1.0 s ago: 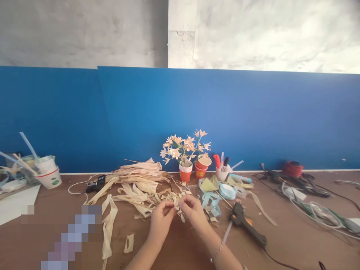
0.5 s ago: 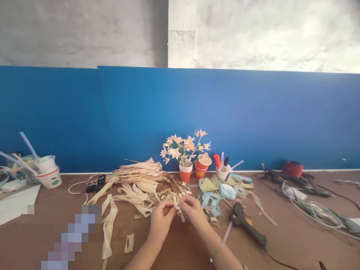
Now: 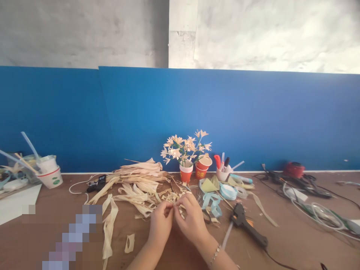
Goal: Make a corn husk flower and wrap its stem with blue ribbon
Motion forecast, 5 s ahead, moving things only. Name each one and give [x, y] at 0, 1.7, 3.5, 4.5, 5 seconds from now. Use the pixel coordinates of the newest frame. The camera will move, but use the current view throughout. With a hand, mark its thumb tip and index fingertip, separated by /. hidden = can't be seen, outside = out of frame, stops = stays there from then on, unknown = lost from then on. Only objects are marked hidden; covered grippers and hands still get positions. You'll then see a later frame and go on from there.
black hot glue gun: [241, 218] [241, 218] [216, 197] [184, 217] [185, 217]
right hand: [180, 208]/[177, 208] [182, 201]/[183, 209] [218, 205]/[215, 197] [189, 223]/[187, 220] [189, 222]/[188, 221]

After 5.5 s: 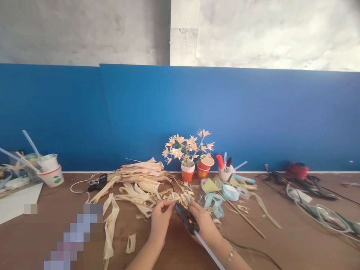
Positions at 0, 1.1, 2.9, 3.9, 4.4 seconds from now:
black hot glue gun: [187, 218] [187, 219] [245, 218] stops
right hand: [191, 223]/[189, 221] [192, 224]/[189, 222] [191, 217]/[187, 219] [187, 217]/[183, 218] [184, 205]/[184, 207]

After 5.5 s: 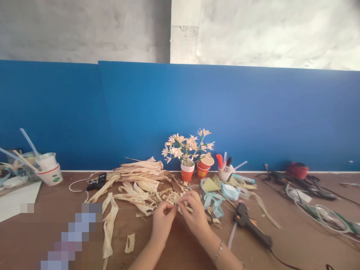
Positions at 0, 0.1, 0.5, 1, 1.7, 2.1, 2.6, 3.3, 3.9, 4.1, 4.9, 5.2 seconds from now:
left hand: [177, 207]/[176, 212] [177, 206]/[176, 212] [177, 206]/[176, 211] [174, 205]/[175, 207] [175, 208]/[174, 197] [179, 208]/[177, 204] [178, 206]/[177, 205] [179, 206]/[178, 206] [180, 208]/[180, 208] [180, 208]/[181, 208] [179, 207]/[179, 207] [181, 208]/[180, 205]
right hand: [182, 203]/[180, 205] [182, 203]/[180, 205] [182, 203]/[180, 204] [187, 201]/[186, 205] [183, 205]/[186, 213] [183, 206]/[187, 214] [186, 212]/[185, 205] [186, 210]/[182, 206] [185, 207]/[181, 206] [185, 206]/[181, 207] [186, 203]/[186, 212] [183, 207]/[184, 215]

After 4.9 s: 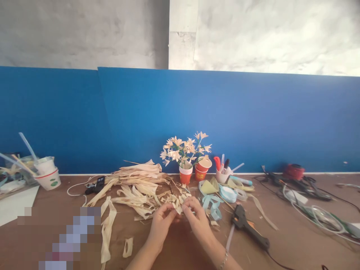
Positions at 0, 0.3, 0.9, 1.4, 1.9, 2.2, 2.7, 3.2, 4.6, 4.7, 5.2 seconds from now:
left hand: [178, 210]/[177, 209] [179, 210]/[178, 207] [173, 212]/[177, 210] [174, 210]/[175, 210] [174, 212]/[178, 214] [175, 211]/[176, 213] [176, 213]/[176, 215] [180, 215]/[178, 218] [181, 214]/[179, 205] [180, 213]/[177, 202] [172, 204]/[177, 211]
right hand: [184, 205]/[185, 214] [182, 210]/[183, 217] [183, 210]/[185, 217] [183, 214]/[181, 214] [182, 212]/[181, 216] [181, 215]/[182, 216] [183, 208]/[184, 217] stops

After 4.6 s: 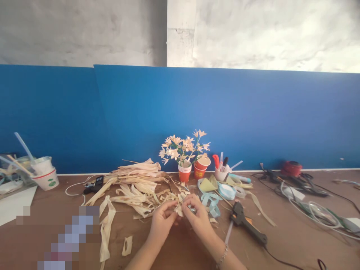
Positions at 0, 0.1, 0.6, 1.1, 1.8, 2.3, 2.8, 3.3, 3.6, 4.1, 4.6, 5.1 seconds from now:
black-handled scissors: hidden hidden hidden [196, 217] [192, 214] [193, 220] [198, 215] [192, 232] stops
small corn husk flower in progress: [178, 210] [178, 209] [175, 206] [172, 206] [174, 209] [176, 213] [169, 204] [172, 206] [171, 204] hidden hidden hidden
left hand: [180, 212]/[178, 203] [179, 211]/[176, 200] [171, 202]/[176, 209] [172, 204]/[176, 207] [175, 205]/[176, 212] [178, 213]/[178, 218] [170, 202]/[171, 209] [174, 207]/[176, 213] [170, 209]/[173, 202] [169, 211]/[171, 200] [166, 214]/[174, 207] [169, 209]/[172, 211]
right hand: [184, 204]/[185, 212] [185, 203]/[186, 210] [184, 205]/[182, 209] [201, 214]/[199, 215] [196, 217]/[186, 203] [191, 228]/[185, 220] [198, 223]/[194, 213] [199, 232]/[192, 223] [193, 204]/[186, 202] [194, 212]/[180, 205] [196, 220]/[181, 208] [201, 205]/[192, 198]

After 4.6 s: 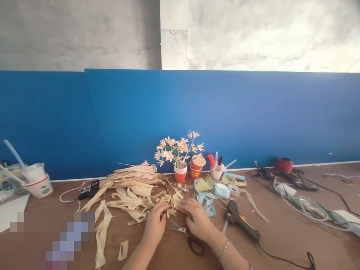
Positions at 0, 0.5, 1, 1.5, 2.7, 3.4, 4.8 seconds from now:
left hand: [162, 216]/[171, 208] [166, 210]/[169, 212] [167, 214]/[172, 212] [168, 218]/[172, 212] [164, 216]/[170, 216] [167, 211]/[173, 208] [170, 209]/[173, 213]
right hand: [193, 220]/[177, 209] [197, 205]/[189, 199] [195, 202]/[194, 202] [198, 205]/[196, 207] [189, 201]/[186, 201] [185, 202]/[183, 204] [179, 210]/[174, 209]

